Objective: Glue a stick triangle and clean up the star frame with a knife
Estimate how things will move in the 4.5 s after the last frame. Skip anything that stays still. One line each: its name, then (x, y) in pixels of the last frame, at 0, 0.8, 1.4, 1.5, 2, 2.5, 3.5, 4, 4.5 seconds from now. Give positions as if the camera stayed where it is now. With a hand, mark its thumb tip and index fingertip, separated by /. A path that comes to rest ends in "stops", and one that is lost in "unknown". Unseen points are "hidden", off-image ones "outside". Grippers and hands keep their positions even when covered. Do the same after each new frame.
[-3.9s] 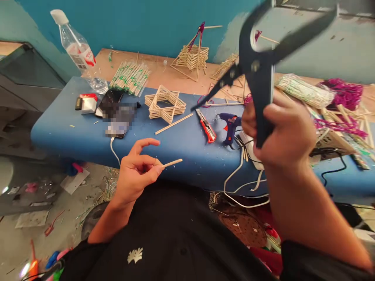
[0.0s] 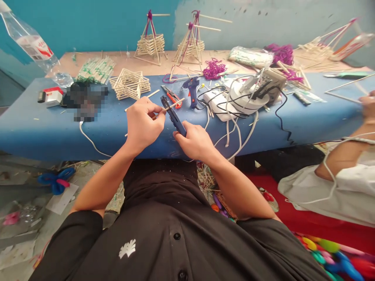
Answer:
blue pipe cutter: (174, 117) (186, 102) (181, 114) (180, 115) (189, 58) (172, 50) (156, 59) (184, 50) (193, 68)
short wooden stick: (171, 106) (156, 87) (158, 88) (159, 88) (161, 88) (150, 102) (151, 107) (152, 99) (145, 88)
wooden stick: (149, 95) (146, 97) (144, 98) (145, 98) (169, 76) (156, 85) (151, 94) (158, 83) (155, 71)
left hand: (165, 112)/(166, 116) (158, 86)/(155, 89) (139, 105)/(139, 102) (139, 106)/(139, 102) (157, 100)/(161, 95) (157, 81)/(156, 95) (156, 101)/(158, 101) (155, 97)/(156, 101) (147, 94)/(145, 99)
right hand: (175, 132)/(179, 136) (180, 120)/(186, 126) (176, 132)/(184, 138) (176, 133)/(184, 139) (166, 81)/(170, 84) (154, 79)/(159, 79) (150, 87)/(153, 89) (156, 78)/(163, 80) (171, 94)/(170, 90)

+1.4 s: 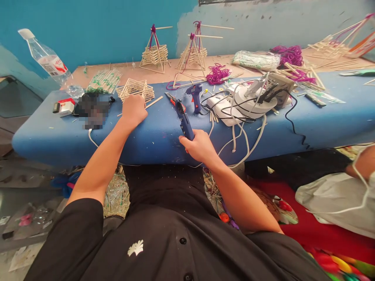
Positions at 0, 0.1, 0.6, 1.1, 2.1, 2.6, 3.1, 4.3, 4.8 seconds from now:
blue pipe cutter: (184, 121) (183, 122) (190, 68) (174, 62) (159, 70) (185, 62) (194, 78) (173, 105) (175, 102)
short wooden stick: (162, 96) (162, 96) (165, 97) (153, 110) (155, 114) (155, 108) (148, 98) (153, 104) (156, 101)
wooden stick: (149, 105) (149, 105) (172, 85) (160, 94) (154, 102) (160, 93) (156, 82) (160, 99) (163, 96)
left hand: (144, 112)/(144, 109) (144, 113)/(144, 110) (161, 108)/(164, 103) (160, 91)/(159, 103) (159, 109)/(162, 109) (158, 106)/(160, 109) (150, 104)/(149, 108) (147, 110)/(149, 120) (151, 107)/(150, 117)
right hand: (180, 138)/(188, 145) (179, 139)/(188, 145) (169, 90)/(173, 93) (157, 88)/(162, 88) (154, 96)/(156, 97) (159, 88)/(165, 90) (173, 103)/(172, 99) (174, 127)/(173, 128) (167, 123)/(179, 127)

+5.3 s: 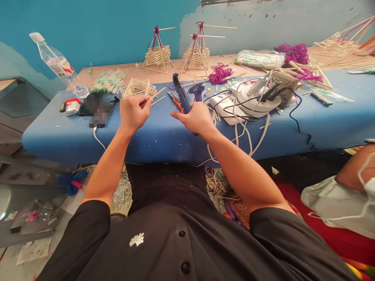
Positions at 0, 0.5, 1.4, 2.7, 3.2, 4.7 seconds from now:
blue pipe cutter: (182, 95) (182, 101) (173, 68) (184, 69) (181, 71) (188, 97)
short wooden stick: (155, 95) (150, 105) (159, 105) (166, 107) (167, 106) (157, 97)
wooden stick: (157, 94) (152, 104) hidden hidden hidden (160, 103)
wooden stick: (158, 101) (158, 101) (161, 91) (170, 90) (168, 90) (167, 84)
left hand: (152, 101)/(152, 108) (148, 109)/(151, 110) (166, 103)/(163, 99) (167, 103)/(167, 100) (172, 106)/(170, 107) (156, 101)/(151, 107)
right hand: (170, 114)/(183, 117) (172, 118)/(181, 122) (163, 95)/(165, 93) (166, 94)/(171, 90) (168, 96)/(170, 92) (180, 115)/(180, 114)

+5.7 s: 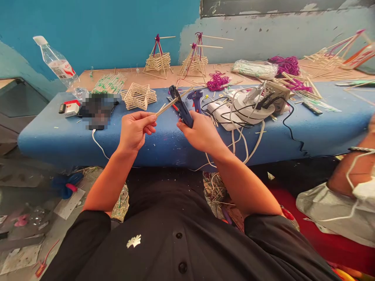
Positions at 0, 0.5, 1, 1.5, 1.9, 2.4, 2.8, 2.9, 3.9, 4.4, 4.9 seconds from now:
blue pipe cutter: (182, 108) (181, 108) (181, 110) (185, 108) (194, 107) (185, 107) (165, 80) (152, 69) (157, 86) stops
short wooden stick: (163, 110) (164, 110) (164, 112) (167, 112) (152, 103) (160, 110) (161, 101) (160, 105) (144, 96) (165, 90) (154, 106)
wooden stick: (161, 108) (161, 108) (161, 108) (161, 108) (161, 108) (158, 109) (158, 96) (156, 99) (142, 88) (163, 81) (156, 102)
wooden stick: (168, 105) (168, 105) (168, 107) (170, 108) (155, 100) (162, 108) (162, 101) (161, 103) (147, 95) (167, 88) (158, 106)
left hand: (158, 116)/(155, 119) (159, 116)/(156, 119) (159, 115)/(157, 118) (163, 116)/(160, 118) (148, 108)/(150, 111) (155, 114)/(156, 117) (152, 113)/(156, 107) (153, 114)/(158, 110) (145, 95)/(152, 109) (149, 106)/(144, 98) (138, 98)/(134, 95)
right hand: (178, 124)/(179, 124) (178, 124)/(180, 124) (177, 125)/(184, 124) (176, 124)/(185, 127) (182, 124)/(191, 131) (181, 121)/(183, 122) (168, 92)/(170, 82) (158, 79)/(160, 75) (143, 77)/(147, 86) (163, 86)/(161, 93) (157, 112)/(158, 118)

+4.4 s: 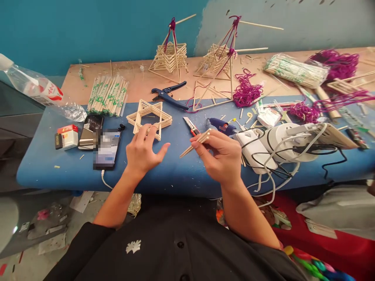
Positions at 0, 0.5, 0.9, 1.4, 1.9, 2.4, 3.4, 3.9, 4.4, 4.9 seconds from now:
short wooden stick: (193, 146) (171, 141) (166, 144) (161, 143) (162, 145) (161, 146) (161, 144) (161, 144) (160, 141) (160, 140)
wooden stick: (195, 144) (176, 140) (176, 146) (171, 138) (176, 142) (176, 142) (179, 141) stops
wooden stick: (196, 143) (175, 141) (177, 147) (173, 139) (174, 156) (173, 164) (174, 161) stops
left hand: (166, 144)/(157, 130) (150, 129)/(144, 122) (173, 163)/(170, 147) (159, 164)/(165, 152) (160, 165)/(161, 152) (157, 168)/(158, 165) (153, 166)/(157, 161) (152, 166)/(158, 162) (153, 167)/(159, 155) (155, 167)/(157, 152)
right hand: (191, 141)/(187, 146) (176, 151)/(177, 158) (174, 155)/(171, 147) (178, 146)/(175, 144) (183, 158)/(181, 158) (181, 165)/(179, 159) (195, 157)/(193, 157) stops

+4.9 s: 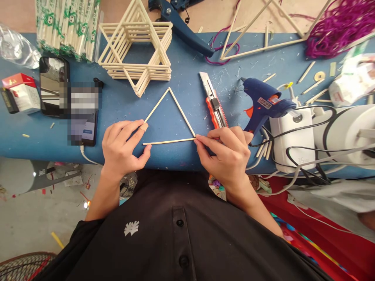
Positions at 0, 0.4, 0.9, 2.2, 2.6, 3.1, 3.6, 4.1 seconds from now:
left hand: (146, 145)/(150, 126) (147, 144)/(149, 125) (146, 145)/(148, 122) (143, 143)/(138, 136) (147, 146)/(143, 131) (148, 146)/(144, 129) (140, 143)/(135, 132) (141, 142)/(141, 136)
right hand: (198, 138)/(196, 140) (197, 138)/(196, 140) (197, 138)/(196, 140) (194, 136)/(195, 138) (195, 138)/(191, 133) (194, 138)/(191, 135) (195, 137)/(198, 136) (195, 137)/(196, 137)

